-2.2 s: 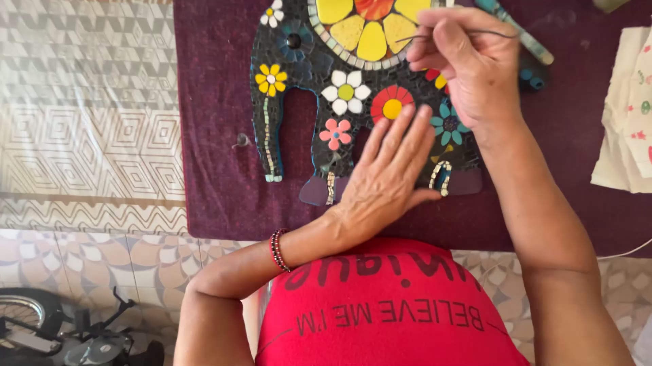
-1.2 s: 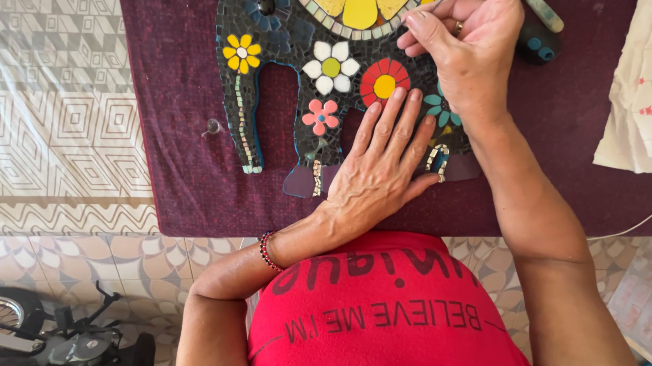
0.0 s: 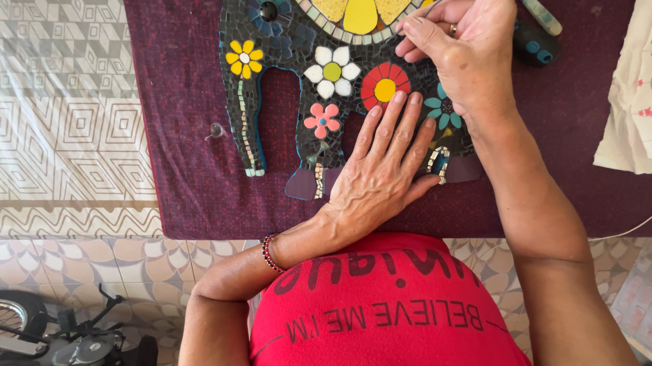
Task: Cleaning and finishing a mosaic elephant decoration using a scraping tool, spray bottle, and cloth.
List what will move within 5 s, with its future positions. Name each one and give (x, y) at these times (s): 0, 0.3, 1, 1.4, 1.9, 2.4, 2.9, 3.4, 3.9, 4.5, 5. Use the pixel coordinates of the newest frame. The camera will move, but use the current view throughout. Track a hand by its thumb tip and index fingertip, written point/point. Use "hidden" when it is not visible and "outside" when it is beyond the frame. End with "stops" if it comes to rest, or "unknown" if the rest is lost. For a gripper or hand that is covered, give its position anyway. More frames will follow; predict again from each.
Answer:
bent metal wire scraping tool: (436, 4) (435, 4) (438, 7) (446, 7) (483, 15) (474, 10) (475, 16) (483, 23) (481, 32) stops
right hand: (402, 17)/(408, 25) (401, 15)/(406, 25) (403, 19)/(438, 6) (401, 18)/outside (410, 27)/(444, 24) (405, 26)/(443, 22) (405, 28)/(444, 24) (409, 26)/(447, 31) (407, 32)/(441, 37) stops

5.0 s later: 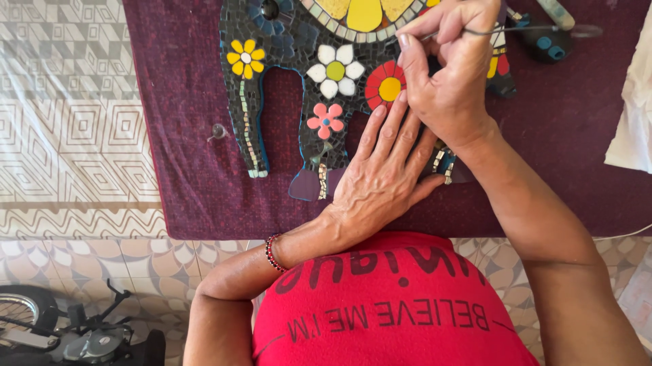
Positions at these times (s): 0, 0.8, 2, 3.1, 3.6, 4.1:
bent metal wire scraping tool: (487, 33) (490, 29) (486, 15) (451, 18) (447, 18) (475, 5)
right hand: (409, 31)/(445, 38) (413, 25)/(448, 32) (413, 27)/(453, 26) (416, 21)/(458, 22) (413, 21)/(452, 17) (409, 26)/(451, 22)

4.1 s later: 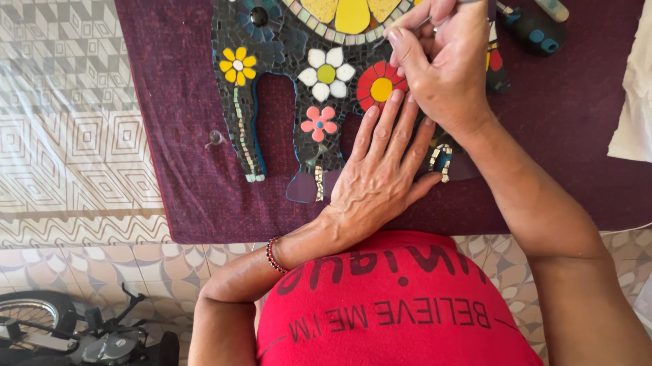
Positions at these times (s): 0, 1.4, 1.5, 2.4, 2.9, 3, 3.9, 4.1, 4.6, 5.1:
bent metal wire scraping tool: (458, 3) (487, 9) (486, 9) (418, 21) (406, 34) (401, 35) (402, 41) (400, 44) (401, 44) (395, 54)
left hand: (441, 174)/(433, 118) (436, 169)/(391, 83) (440, 177)/(403, 98) (399, 153)/(332, 76) (386, 151)/(352, 114) (380, 149)/(351, 115) (370, 147)/(353, 118) stops
right hand: (395, 27)/(436, 21) outside outside (330, 31)/(351, 32) (325, 38)/(353, 47) (320, 39)/(351, 48) (324, 46)/(353, 53) (323, 49)/(354, 58) (323, 49)/(354, 58) (317, 59)/(347, 73)

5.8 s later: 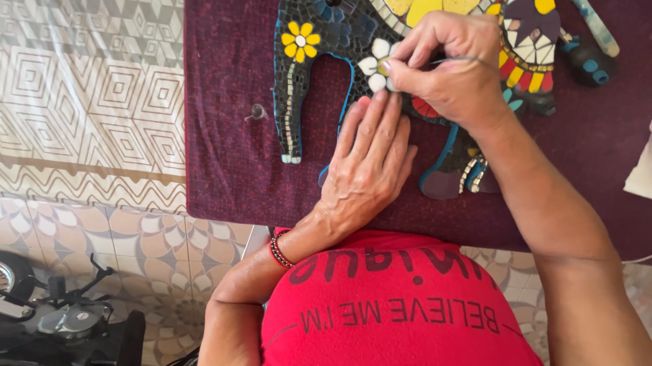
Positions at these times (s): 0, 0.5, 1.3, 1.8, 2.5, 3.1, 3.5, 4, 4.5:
bent metal wire scraping tool: (466, 58) (533, 91) (507, 106) (510, 107) (512, 107) (509, 107) (510, 108) (510, 108) (505, 111)
left hand: (413, 145)/(406, 120) (434, 169)/(434, 140) (434, 163)/(427, 134) stops
right hand: (382, 55)/(413, 71) (451, 70)/(479, 89) (434, 78)/(461, 97) (435, 79)/(459, 99) (436, 76)/(462, 99) (435, 77)/(457, 100) (435, 79)/(457, 101) (435, 77)/(457, 100) (435, 78)/(452, 102)

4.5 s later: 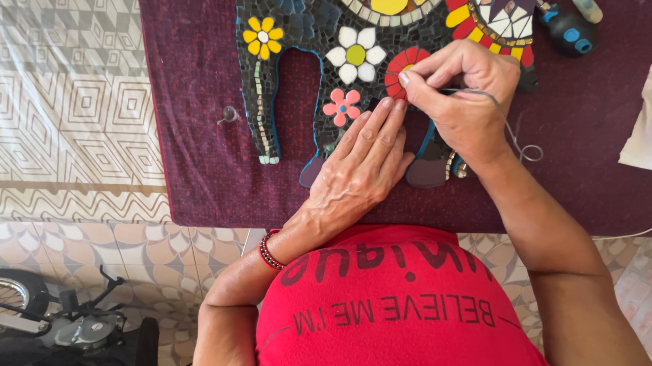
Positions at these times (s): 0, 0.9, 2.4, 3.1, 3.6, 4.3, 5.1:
bent metal wire scraping tool: (481, 93) (482, 94) (531, 115) (529, 119) (516, 111) (501, 48) (494, 39)
left hand: (412, 150)/(403, 123) (411, 149)/(404, 124) (445, 189)/(444, 148) (443, 185)/(440, 142) stops
right hand: (406, 64)/(425, 88) (406, 65)/(428, 89) (463, 72)/(485, 97) (458, 82)/(481, 105) (442, 98)/(472, 114) (466, 50)/(454, 53) (462, 43)/(464, 53)

